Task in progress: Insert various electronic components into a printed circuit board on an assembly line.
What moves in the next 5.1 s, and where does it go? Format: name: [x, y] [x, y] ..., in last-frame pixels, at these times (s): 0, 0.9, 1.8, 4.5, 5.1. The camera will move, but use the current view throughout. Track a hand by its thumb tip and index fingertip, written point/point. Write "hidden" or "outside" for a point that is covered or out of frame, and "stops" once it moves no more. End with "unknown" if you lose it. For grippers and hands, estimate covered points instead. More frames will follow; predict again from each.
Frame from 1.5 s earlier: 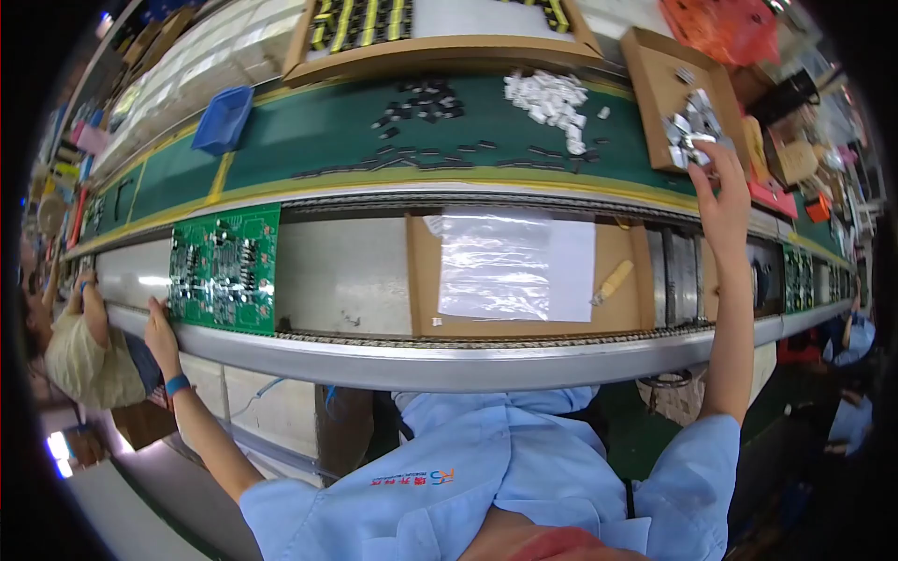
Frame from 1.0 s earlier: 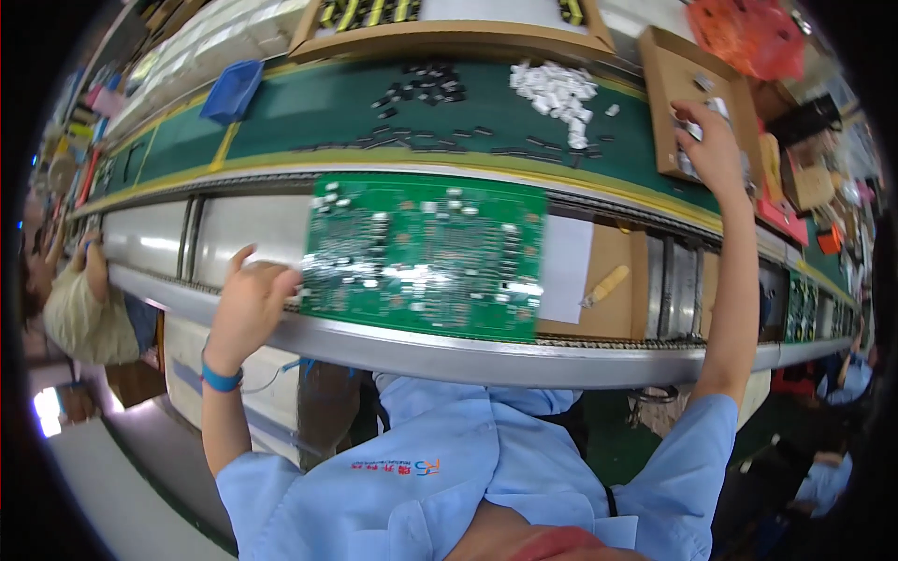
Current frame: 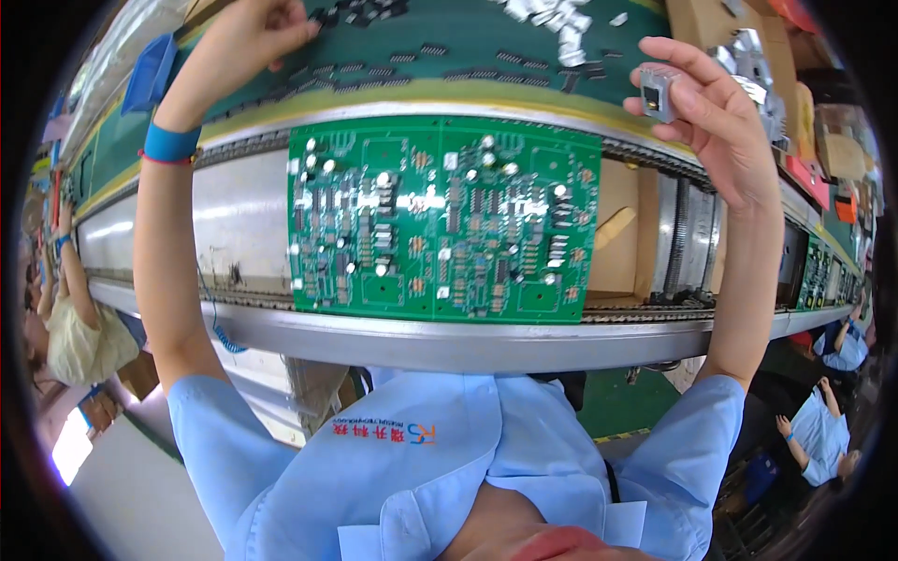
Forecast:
silver heat sink with transistor: [657, 93] [649, 120] [642, 123] [510, 141] [510, 141]
silver heat sink with transistor: hidden hidden hidden [680, 5] [515, 70]
left hand: [303, 39]/[285, 44] [456, 176]/[465, 164] [458, 183]/[471, 174] [298, 184]/[295, 173] [298, 181]/[296, 169]
right hand: [677, 84]/[640, 44] [682, 149]/[658, 117] [673, 160]/[664, 126] [743, 22]/outside [572, 61]/[502, 32]

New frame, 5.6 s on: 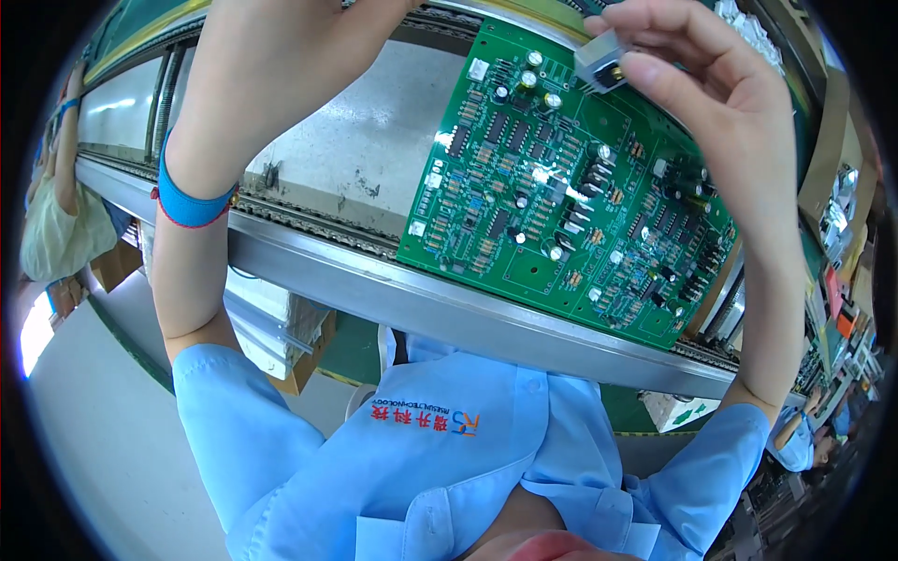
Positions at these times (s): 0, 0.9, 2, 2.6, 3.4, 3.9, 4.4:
silver heat sink with transistor: [600, 63] [567, 58] hidden [582, 66] stops
white plastic connector: hidden hidden hidden [772, 211] [727, 248] [722, 238] [740, 246]
white plastic connector: hidden hidden hidden hidden [735, 195] [676, 178] [645, 172]
left hand: outside [426, 0]/outside [722, 22]/[725, 19] [726, 35]/[721, 19] [692, 159]/[705, 147] [707, 533]/[812, 457] [592, 162]/[675, 136]
right hand: [624, 61]/[612, 27] [598, 82]/[570, 36] [754, 80]/[750, 64] [771, 210]/[766, 191] [729, 254]/[727, 250] [718, 253]/[720, 250] [734, 253]/[743, 242]

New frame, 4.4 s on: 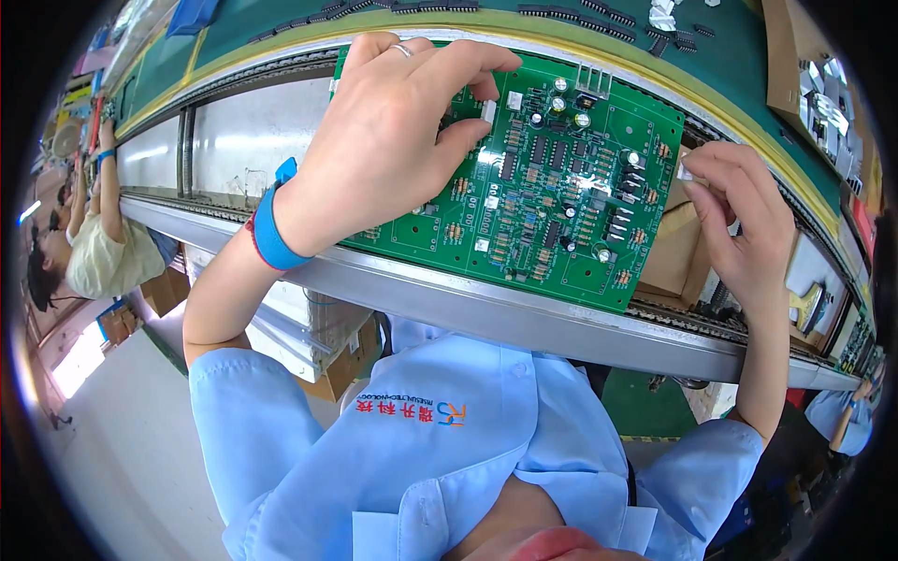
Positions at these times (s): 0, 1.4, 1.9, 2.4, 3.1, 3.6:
white plastic connector: hidden [477, 1] [452, 88] [454, 219] [464, 205] [468, 202]
white plastic connector: hidden hidden hidden [741, 27] [655, 263] [646, 256]
left hand: [456, 125]/[513, 67] [495, 18]/outside [436, 115]/[454, 60] [433, 247]/[436, 212] [441, 228]/[463, 192] [292, 154]/[276, 122]
right hand: [694, 186]/[693, 165] [681, 194]/[683, 158] [754, 57]/[748, 30] [754, 56]/[750, 39] [662, 279]/[671, 256] [658, 274]/[659, 237]

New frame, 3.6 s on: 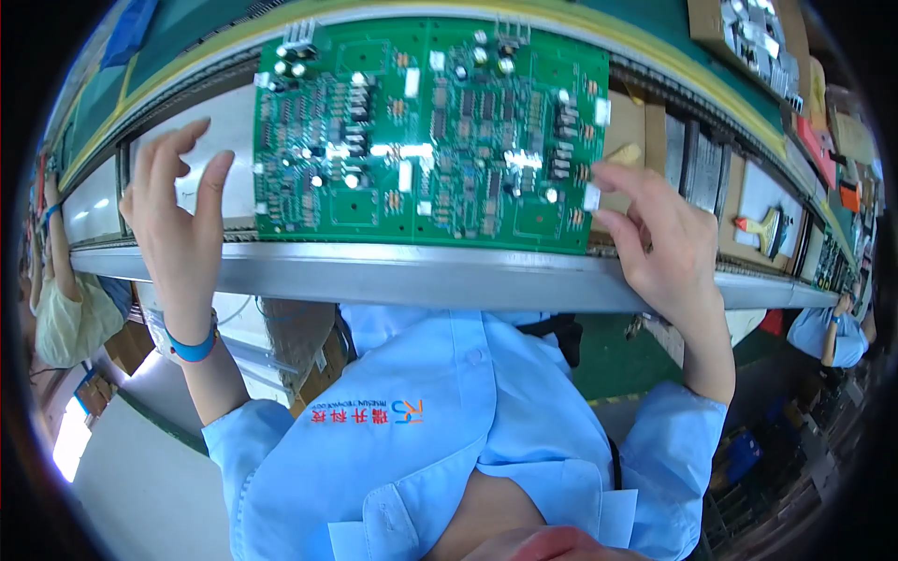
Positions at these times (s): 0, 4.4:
left hand: [230, 158]/[212, 128] [126, 423]/[57, 346]
right hand: [608, 213]/[601, 174] [593, 252]/[589, 210]

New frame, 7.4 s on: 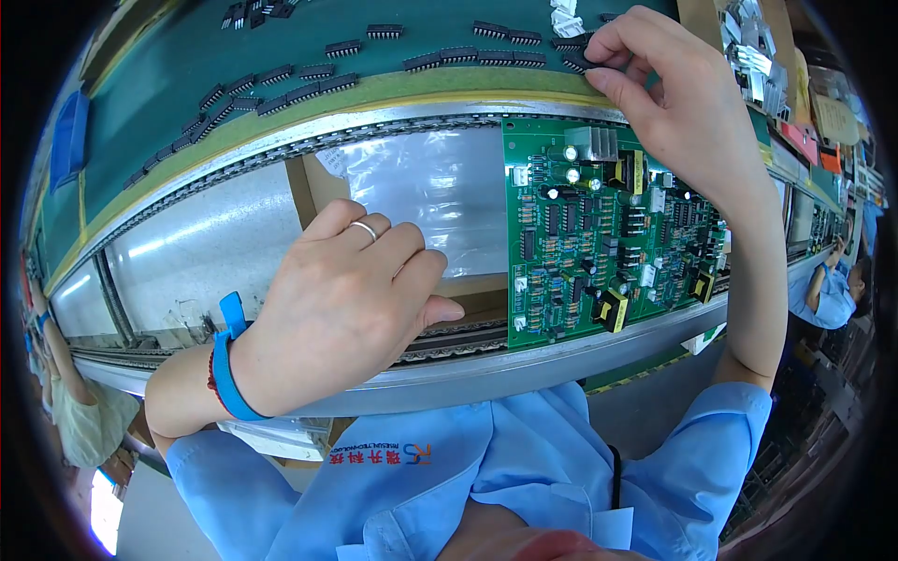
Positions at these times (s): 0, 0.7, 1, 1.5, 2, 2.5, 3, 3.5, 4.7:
black IC chip: [577, 63] [583, 67] [642, 180] [675, 292] stops
left hand: [427, 318]/[425, 271] [430, 322]/[435, 278] [418, 313]/[422, 272] [382, 293]/[378, 260] [372, 290]/[372, 255] [357, 285]/[358, 251] stops
right hand: [607, 79]/[615, 64] [608, 74]/[620, 68] [718, 183]/[721, 175] [677, 300]/[683, 299] stops

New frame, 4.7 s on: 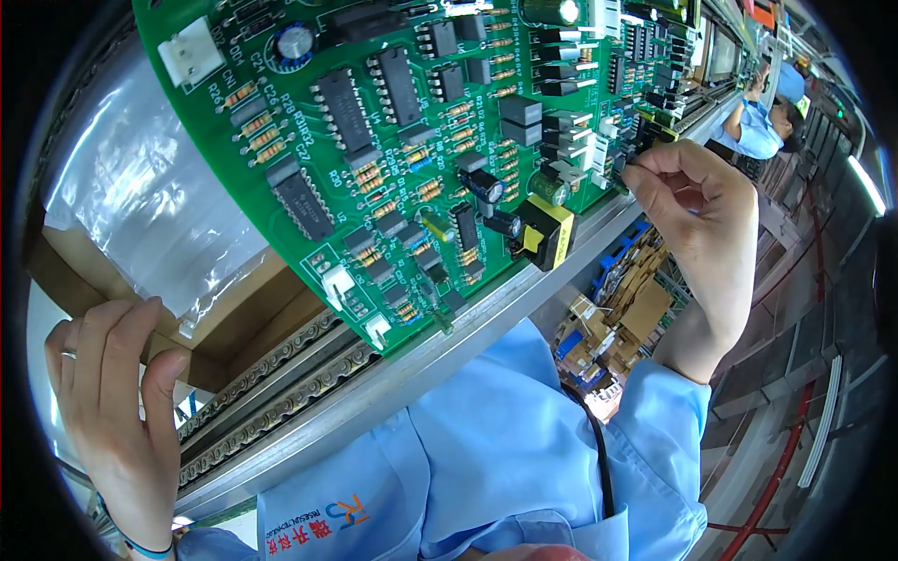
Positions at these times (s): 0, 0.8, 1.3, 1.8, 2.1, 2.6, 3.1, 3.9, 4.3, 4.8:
black IC chip: [622, 168] [627, 162] [603, 310] [592, 342] [609, 341] [609, 341] [603, 320] [621, 159] [623, 160] [637, 272]
left hand: [162, 353]/[136, 315] [162, 354]/[133, 316] [461, 386]/[489, 330] [571, 368]/[587, 350] [584, 371]/[605, 347] [589, 372]/[614, 350] [583, 352]/[597, 331] [392, 454]/[406, 374] [259, 474]/[224, 402] [561, 341]/[610, 240]
right hand: [630, 174]/[638, 170] [639, 174]/[643, 169] [601, 321]/[623, 310] [583, 340]/[608, 333] [586, 352]/[610, 337] [592, 342]/[618, 328] [587, 326]/[609, 315] [630, 169]/[639, 166] [634, 170]/[640, 162] [626, 276]/[653, 273]

